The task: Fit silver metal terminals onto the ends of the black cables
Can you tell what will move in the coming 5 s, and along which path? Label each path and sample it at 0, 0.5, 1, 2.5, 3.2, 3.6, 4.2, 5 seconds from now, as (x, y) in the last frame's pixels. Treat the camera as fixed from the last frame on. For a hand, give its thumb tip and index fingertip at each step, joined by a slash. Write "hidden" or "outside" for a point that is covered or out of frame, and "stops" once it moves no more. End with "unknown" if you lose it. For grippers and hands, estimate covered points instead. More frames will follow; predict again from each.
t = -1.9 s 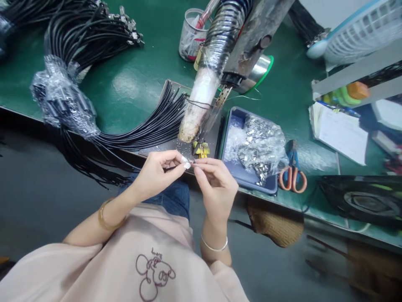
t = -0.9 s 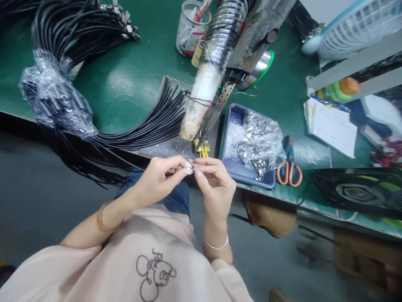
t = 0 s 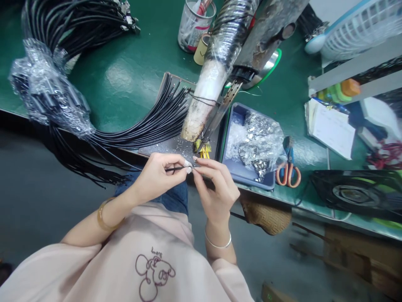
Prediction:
black cable: (173, 169) (172, 170) (172, 171) (174, 163) (177, 157) (176, 158) (176, 163) (176, 158)
silver metal terminal: (193, 167) (194, 168) (194, 169) (195, 159) (198, 152) (196, 154) (195, 165) (196, 155)
left hand: (187, 169)/(189, 175) (190, 169)/(191, 174) (190, 171)/(190, 178) (191, 162)/(192, 168) (193, 156)/(195, 158) (190, 157)/(192, 161) (190, 168)/(192, 170) (190, 158)/(191, 164)
right hand: (194, 170)/(192, 170) (199, 168)/(198, 168) (195, 170)/(193, 169) (198, 169)/(198, 172) (199, 162)/(198, 166) stops

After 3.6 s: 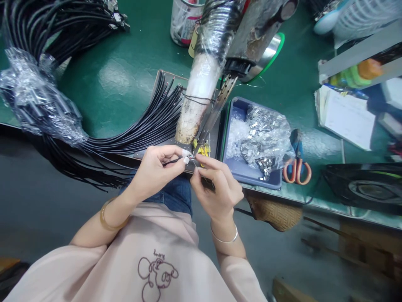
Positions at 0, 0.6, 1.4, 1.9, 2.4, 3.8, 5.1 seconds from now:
black cable: (171, 162) (172, 167) (172, 162) (173, 159) (173, 160) (173, 178) (168, 172)
silver metal terminal: (192, 157) (192, 168) (193, 158) (194, 157) (193, 156) (191, 168) (190, 166)
left hand: (187, 161)/(189, 164) (187, 172)/(189, 174) (186, 162)/(187, 167) (189, 160)/(191, 163) (189, 161)/(189, 164) (183, 169)/(190, 178) (181, 171)/(179, 180)
right hand: (195, 167)/(193, 176) (197, 169)/(193, 172) (196, 166)/(193, 170) (196, 164)/(194, 168) (197, 164)/(194, 168) (206, 172)/(204, 170) (201, 173)/(198, 175)

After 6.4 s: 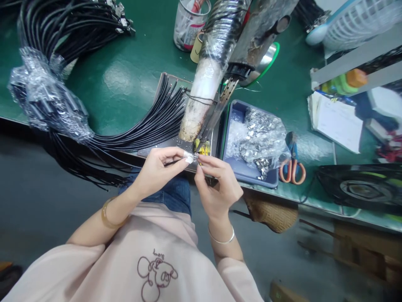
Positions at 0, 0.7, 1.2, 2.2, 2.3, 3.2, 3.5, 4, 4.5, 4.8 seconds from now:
black cable: (173, 163) (176, 155) (176, 159) (175, 186) (167, 180) hidden hidden hidden hidden hidden
black cable: hidden hidden hidden hidden hidden (176, 198) (169, 166) (176, 175) (172, 172) (173, 172)
silver metal terminal: (195, 156) (196, 153) (197, 156) (190, 189) (181, 193) hidden hidden hidden hidden hidden
silver metal terminal: hidden hidden hidden hidden hidden (258, 165) (236, 184) (200, 169) (198, 167) (193, 167)
thin solder wire: hidden hidden hidden hidden (258, 152) (241, 113) (223, 150) (208, 152) stops
left hand: (193, 161)/(193, 165) (192, 156)/(194, 157) (192, 160)/(194, 162) (183, 189)/(182, 196) (181, 180)/(181, 181) (181, 202)/(183, 208) (189, 167)/(185, 168) (193, 175)/(192, 177) (192, 170)/(188, 175) (189, 169)/(188, 175)

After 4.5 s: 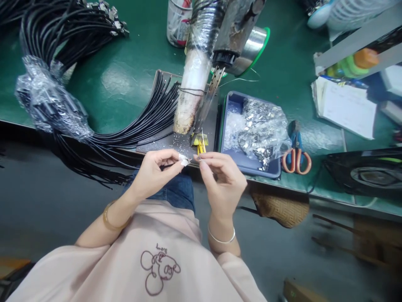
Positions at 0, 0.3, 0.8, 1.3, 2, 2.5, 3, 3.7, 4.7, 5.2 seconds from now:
black cable: (168, 165) (170, 165) (171, 172) (164, 160) (170, 154) (172, 150) (172, 148) (171, 149) (172, 150) (171, 154)
silver metal terminal: (193, 159) (189, 159) (189, 161) (185, 159) (190, 151) (192, 147) (192, 145) (191, 146) (191, 145) (191, 150)
left hand: (187, 162)/(185, 168) (185, 162)/(184, 167) (184, 164)/(188, 171) (183, 160)/(184, 164) (187, 157)/(187, 160) (189, 150)/(192, 152) (188, 148)/(190, 152) (187, 151)/(190, 153) (187, 151)/(191, 154) (185, 153)/(188, 156)
right hand: (201, 162)/(198, 165) (191, 163)/(187, 163) (192, 163)/(190, 167) (205, 162)/(201, 159) (194, 158)/(192, 162) (195, 153)/(194, 157) (194, 153)/(193, 157) (195, 153)/(192, 155) (194, 151)/(192, 154) (196, 157)/(193, 161)

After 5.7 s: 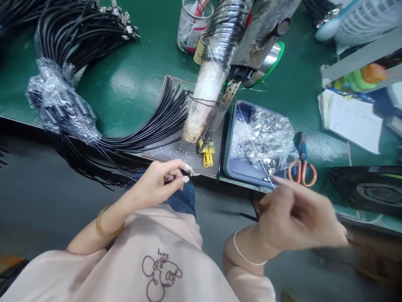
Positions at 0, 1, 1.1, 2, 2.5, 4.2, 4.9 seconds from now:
black cable: (177, 174) (177, 175) (178, 174) (182, 177) (176, 168) (177, 184) hidden
silver metal terminal: (195, 174) (199, 169) (199, 168) (201, 169) (198, 162) (194, 189) hidden
thin solder wire: hidden (213, 154) (213, 151) (211, 152) (216, 154) (265, 156) (248, 117)
left hand: (186, 178)/(189, 177) (190, 171)/(188, 179) (190, 170)/(187, 180) (190, 170)/(188, 182) (193, 167)/(194, 170) (188, 189)/(187, 195) (173, 151)/(174, 155)

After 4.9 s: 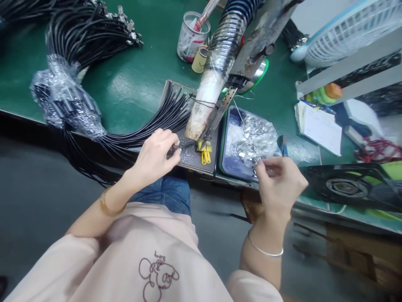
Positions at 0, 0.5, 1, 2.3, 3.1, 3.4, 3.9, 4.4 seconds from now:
black cable: (171, 151) (177, 159) (182, 169) (179, 171) (179, 173) (177, 169) (178, 166) (179, 162)
silver metal terminal: (256, 169) (217, 172) (202, 159) (199, 169) (199, 167) (196, 164) (197, 166) (198, 162)
thin solder wire: (241, 120) (220, 151) (209, 147) hidden hidden (208, 149) stops
left hand: (175, 148)/(176, 152) (193, 162)/(191, 163) (198, 168)/(196, 172) (196, 172)/(197, 180) (194, 172)/(196, 167) (193, 168)/(195, 169) (193, 167)/(193, 172) (195, 164)/(194, 170)
right hand: (259, 161)/(260, 166) (224, 166)/(231, 175) (207, 163)/(206, 166) (199, 170)/(198, 170) (201, 168)/(199, 170) (216, 166)/(211, 164) (213, 167)/(216, 168) (200, 167)/(201, 170)

